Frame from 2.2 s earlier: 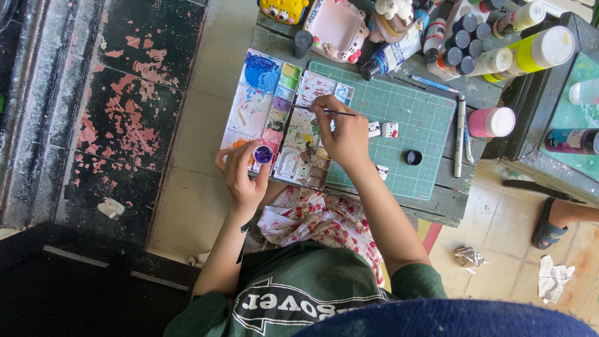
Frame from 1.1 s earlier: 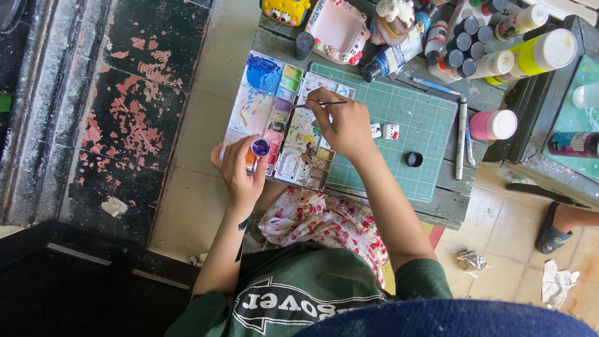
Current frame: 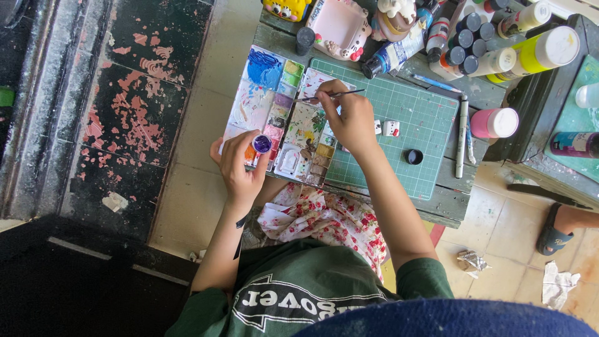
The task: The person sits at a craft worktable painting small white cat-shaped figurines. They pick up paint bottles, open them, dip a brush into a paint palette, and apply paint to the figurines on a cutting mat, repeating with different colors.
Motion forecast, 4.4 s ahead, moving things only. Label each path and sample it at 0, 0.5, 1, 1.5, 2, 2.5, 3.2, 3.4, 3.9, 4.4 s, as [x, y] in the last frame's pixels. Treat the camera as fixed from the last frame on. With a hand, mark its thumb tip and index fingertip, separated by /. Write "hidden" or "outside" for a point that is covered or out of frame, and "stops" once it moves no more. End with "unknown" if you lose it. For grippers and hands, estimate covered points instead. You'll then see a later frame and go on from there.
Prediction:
small purple paint pot: [262, 144] [278, 147] [291, 152] [293, 153] [292, 150] [257, 145] stops
thin dark paintbrush: [330, 95] [338, 164] [343, 160] [347, 148] [352, 146] [326, 105] [328, 109] [329, 102] [320, 99] [320, 92]
left hand: [268, 148]/[256, 134] [282, 152]/[270, 136] [292, 154]/[285, 137] [296, 157]/[288, 139] [294, 156]/[285, 136] [264, 148]/[253, 134] stops
right hand: [323, 92]/[324, 93] [330, 157]/[334, 157] [326, 153]/[327, 151] [348, 143]/[339, 146] [363, 139]/[353, 140] [318, 102]/[318, 102] [319, 107]/[319, 105] [319, 102]/[321, 102] [310, 99]/[312, 97] [309, 93]/[312, 92]

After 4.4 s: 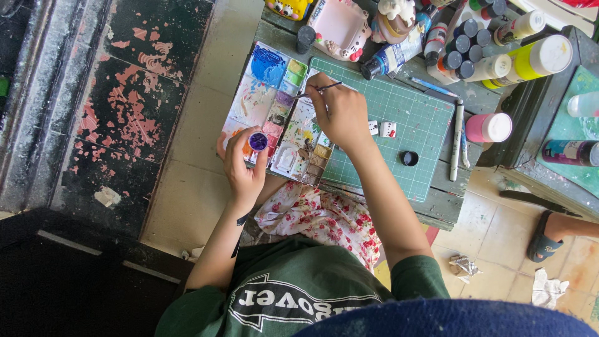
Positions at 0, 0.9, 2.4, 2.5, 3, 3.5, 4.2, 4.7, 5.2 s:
small purple paint pot: [257, 141] [238, 134] [237, 132] [238, 133] [245, 135] [252, 136] stops
left hand: [265, 146]/[253, 131] [247, 141]/[234, 128] [246, 139]/[232, 126] [246, 139]/[233, 126] [254, 140]/[240, 127] [261, 140]/[246, 126] stops
right hand: [308, 91]/[311, 90] [316, 83]/[316, 86] [311, 81]/[312, 85] [314, 76]/[314, 82] [318, 87]/[316, 90] [315, 90]/[311, 92] [311, 87]/[310, 86] stops

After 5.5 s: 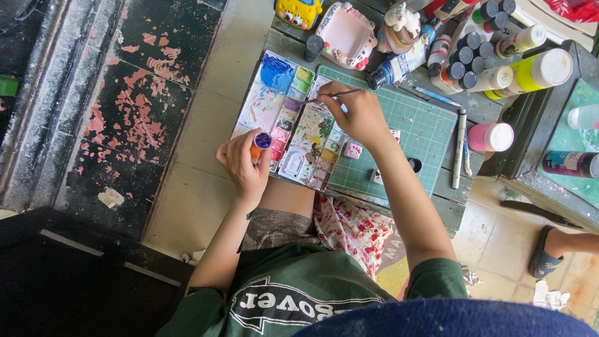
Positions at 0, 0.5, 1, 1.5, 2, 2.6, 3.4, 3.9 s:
thin dark paintbrush: [330, 96] [339, 105] [344, 101] [346, 104] [337, 111] [342, 107] [343, 105] [347, 113]
right hand: [322, 99]/[321, 98] [333, 105]/[332, 103] [339, 102]/[337, 105] [336, 103]/[336, 105] [329, 107]/[328, 110] [336, 104]/[332, 107] [329, 102]/[336, 103] [333, 111]/[339, 111]

